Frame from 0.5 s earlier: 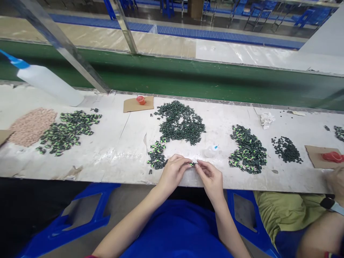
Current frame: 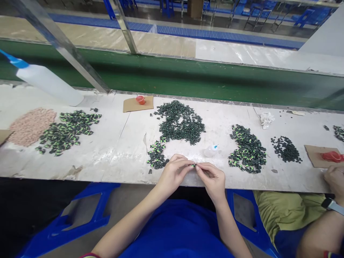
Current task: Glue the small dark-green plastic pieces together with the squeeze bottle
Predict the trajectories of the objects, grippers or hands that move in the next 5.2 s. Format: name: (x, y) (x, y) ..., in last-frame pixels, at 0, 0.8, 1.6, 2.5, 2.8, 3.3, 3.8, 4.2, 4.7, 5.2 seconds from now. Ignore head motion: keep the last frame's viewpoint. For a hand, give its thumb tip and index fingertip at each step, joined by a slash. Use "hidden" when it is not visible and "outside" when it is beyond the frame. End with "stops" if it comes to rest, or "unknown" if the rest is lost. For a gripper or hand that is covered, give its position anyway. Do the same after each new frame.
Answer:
small clear squeeze bottle with blue tip: (212, 150) (212, 150) (212, 150) (212, 150) (208, 153) (212, 159) (204, 158) stops
small dark-green piece with lime marking: (194, 166) (199, 169) (200, 174) hidden hidden hidden hidden hidden hidden hidden
left hand: (192, 166)/(196, 164) (195, 170)/(201, 166) (194, 169)/(202, 173) (165, 145)/(163, 146) (168, 149)/(170, 150) (180, 158)/(185, 154) (183, 157)/(184, 158) stops
right hand: (196, 168)/(194, 167) (199, 170)/(202, 163) (198, 174)/(203, 167) (206, 160)/(215, 147) (202, 156)/(208, 152) (211, 157)/(211, 159) (203, 156)/(204, 161) stops

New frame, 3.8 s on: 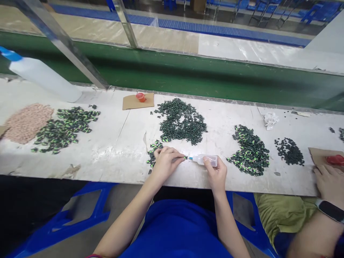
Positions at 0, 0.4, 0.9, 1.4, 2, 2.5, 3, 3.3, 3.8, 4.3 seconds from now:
small clear squeeze bottle with blue tip: (206, 160) (205, 160) (205, 159) (206, 160) (207, 160) (214, 153) stops
left hand: (184, 158)/(185, 159) (184, 158)/(185, 159) (184, 158)/(185, 159) (184, 158)/(185, 159) (184, 158)/(184, 159) (174, 149)/(174, 146) (169, 150)/(169, 152) (165, 138)/(168, 138) (190, 164)/(193, 164) (184, 161)/(187, 161)
right hand: (205, 157)/(205, 162) (204, 157)/(204, 162) (204, 157)/(204, 162) (205, 157)/(206, 163) (207, 157)/(208, 163) (208, 156)/(224, 157) (212, 164)/(232, 158) (215, 169)/(231, 163) (193, 166)/(190, 166) (200, 165)/(196, 163)

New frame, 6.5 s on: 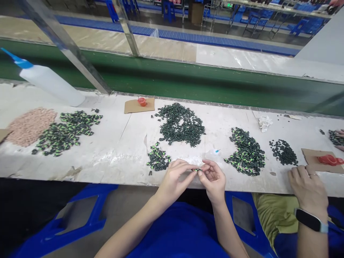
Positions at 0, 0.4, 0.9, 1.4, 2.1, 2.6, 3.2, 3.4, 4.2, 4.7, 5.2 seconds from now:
small clear squeeze bottle with blue tip: (213, 154) (213, 154) (212, 154) (215, 166) (212, 163) (210, 162) (210, 162) (210, 162) (211, 162) (218, 160) (216, 152)
left hand: (196, 172)/(199, 169) (168, 152)/(169, 148) (164, 141)/(166, 140) (191, 163)/(193, 164) (189, 163)/(191, 159) (189, 162)/(191, 160) (189, 163)/(191, 160) (189, 162)/(190, 160) (189, 163)/(190, 160) (189, 163)/(191, 160) (171, 142)/(172, 142)
right hand: (198, 171)/(202, 162) (223, 164)/(224, 163) (204, 157)/(211, 150) (209, 168)/(213, 161) (209, 158)/(208, 162) (208, 159)/(207, 162) (208, 158)/(207, 163) (211, 157)/(209, 157) (239, 151)/(227, 153) (218, 157)/(216, 157) (209, 154)/(222, 154)

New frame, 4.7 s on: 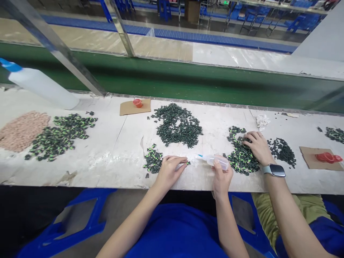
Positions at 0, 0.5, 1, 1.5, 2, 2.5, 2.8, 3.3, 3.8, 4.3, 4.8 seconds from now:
small clear squeeze bottle with blue tip: (215, 161) (214, 153) (213, 156) stops
small dark-green piece with lime marking: (189, 163) (188, 163) (188, 163) (188, 163) (188, 163) (189, 162) (191, 164) (194, 169) (196, 175) stops
small plain dark-green piece: hidden hidden hidden (189, 157) (192, 161) (194, 163) hidden hidden hidden hidden hidden
left hand: (186, 165)/(188, 161) (168, 144)/(170, 144) (183, 150)/(185, 151) (185, 152)/(187, 156) (184, 153)/(187, 156) (186, 164)/(189, 161) (187, 166)/(191, 166) (193, 172)/(194, 170) (195, 177)/(196, 175) (193, 176)/(196, 175) (189, 174)/(201, 176)
right hand: (215, 158)/(214, 158) (206, 155)/(220, 154) (209, 162)/(227, 155) (200, 170)/(202, 169) (198, 167)/(196, 165) (196, 166)/(192, 164) (193, 167)/(190, 165) (196, 172)/(198, 166) (197, 178)/(200, 170) (196, 176)/(200, 168) (195, 177)/(202, 166)

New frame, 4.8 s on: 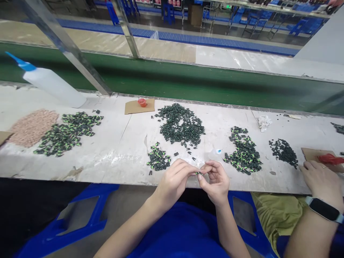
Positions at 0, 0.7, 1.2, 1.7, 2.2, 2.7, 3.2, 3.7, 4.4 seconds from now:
small clear squeeze bottle with blue tip: (215, 154) (215, 154) (215, 154) (214, 161) (205, 163) (203, 163) (203, 163) (204, 163) (209, 163)
small dark-green piece with lime marking: (198, 173) (206, 170) hidden hidden hidden hidden hidden hidden hidden
left hand: (193, 170)/(204, 172) (191, 169)/(196, 159) (179, 155)/(183, 155) (183, 164)/(187, 158) (182, 164)/(184, 158) (182, 164)/(183, 161) stops
right hand: (197, 174)/(204, 164) (208, 172)/(208, 169) (210, 159)/(218, 150) (209, 165)/(212, 160) (203, 161)/(202, 164) (202, 161)/(201, 165) (202, 161)/(201, 165) (203, 160)/(202, 165) (209, 160)/(207, 163)

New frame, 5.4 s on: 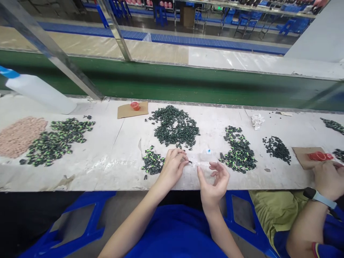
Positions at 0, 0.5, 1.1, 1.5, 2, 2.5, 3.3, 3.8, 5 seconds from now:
small clear squeeze bottle with blue tip: (205, 155) (205, 155) (205, 155) (205, 155) (205, 155) (205, 155) (205, 155) (205, 155) (214, 155)
small dark-green piece with lime marking: (180, 166) (180, 166) (181, 165) (182, 163) (181, 168) (182, 185) (190, 177) hidden hidden
left hand: (185, 160)/(188, 162) (175, 167)/(177, 163) (177, 166)/(180, 164) (178, 164)/(182, 162) (176, 169)/(182, 168) (175, 182)/(183, 182) (182, 176)/(192, 177) (159, 156)/(163, 150) (184, 161)/(186, 161)
right hand: (200, 167)/(217, 161) (191, 165)/(189, 164) (187, 154)/(185, 153) (187, 166)/(182, 163) (183, 171)/(177, 167) (183, 189)/(180, 186) (189, 180)/(191, 182) (234, 159)/(236, 155) (215, 155)/(213, 157)

